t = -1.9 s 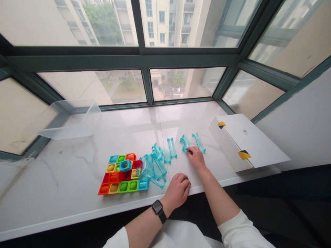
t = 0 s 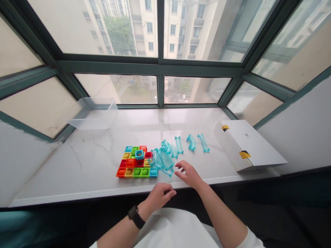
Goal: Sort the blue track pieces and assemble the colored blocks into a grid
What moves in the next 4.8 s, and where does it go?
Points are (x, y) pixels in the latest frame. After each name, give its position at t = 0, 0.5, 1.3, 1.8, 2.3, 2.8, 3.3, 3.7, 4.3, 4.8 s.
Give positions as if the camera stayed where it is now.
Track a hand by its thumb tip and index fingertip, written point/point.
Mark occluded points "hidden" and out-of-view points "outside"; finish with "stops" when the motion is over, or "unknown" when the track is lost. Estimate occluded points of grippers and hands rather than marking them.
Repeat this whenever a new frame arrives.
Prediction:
wavy translucent blue track piece: (163, 170) (164, 170) (170, 168) (174, 163) (166, 161) (161, 158) (162, 162) (162, 160) (165, 159) (172, 151)
left hand: (174, 190)/(173, 195) (154, 168)/(158, 163) (151, 165)/(156, 161) (153, 165)/(155, 161) (164, 165)/(166, 162) (162, 162)/(162, 166) (164, 162)/(163, 170) (160, 149)/(162, 159) (163, 151)/(167, 155) (175, 157)/(176, 151)
right hand: (176, 172)/(176, 168) (171, 179)/(168, 170) (178, 173)/(176, 171) (182, 169)/(183, 168) (178, 173)/(177, 172) (166, 173)/(167, 168) (165, 173)/(169, 182) (163, 172)/(169, 181) (166, 169)/(164, 169) (173, 167)/(172, 173)

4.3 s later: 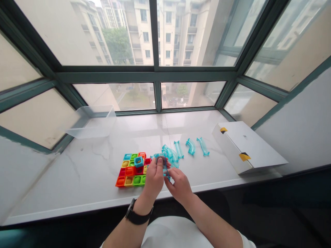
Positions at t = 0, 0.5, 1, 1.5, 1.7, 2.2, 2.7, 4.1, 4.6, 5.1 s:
wavy translucent blue track piece: (164, 166) (171, 157) (187, 152) (189, 154) (189, 153) (204, 158) (222, 151) (204, 144) stops
left hand: (161, 158)/(167, 162) (175, 164)/(175, 157) (182, 168)/(182, 158) (186, 169)/(185, 159) (188, 170)/(184, 159) (195, 177)/(194, 166) (186, 186)/(192, 186) stops
right hand: (166, 176)/(164, 176) (173, 174)/(172, 180) (183, 168)/(183, 175) (186, 170)/(186, 177) (190, 169)/(187, 167) (199, 169)/(197, 164) (215, 161)/(217, 156) (204, 150)/(207, 146) stops

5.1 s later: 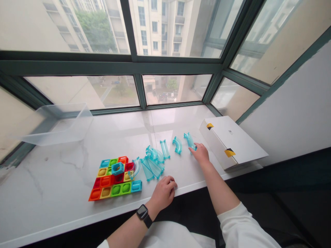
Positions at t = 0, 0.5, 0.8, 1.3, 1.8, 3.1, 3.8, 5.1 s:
curved translucent blue track piece: (137, 168) (137, 168) (137, 168) (137, 168) (137, 168) (137, 168) (135, 169) (148, 176)
left hand: (172, 189)/(177, 189) (171, 189)/(177, 188) (171, 189)/(177, 188) (171, 189)/(177, 188) (171, 189)/(177, 188) (171, 190)/(177, 190) (131, 182)/(133, 171) (145, 191)/(144, 178)
right hand: (190, 147)/(194, 144) (190, 148)/(195, 144) (190, 151)/(195, 145) (190, 149)/(194, 146) (191, 150)/(195, 146) (177, 174)/(175, 175) (167, 179)/(167, 181) (155, 178)/(152, 176)

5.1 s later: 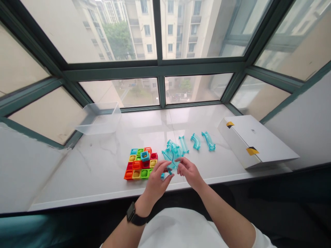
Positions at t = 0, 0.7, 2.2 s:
curved translucent blue track piece: (172, 163) (174, 164) (188, 160)
left hand: (172, 173)/(171, 162) (173, 170)/(174, 172) (188, 170)/(188, 168)
right hand: (179, 164)/(176, 163) (178, 164)/(178, 169) (193, 162)/(190, 156)

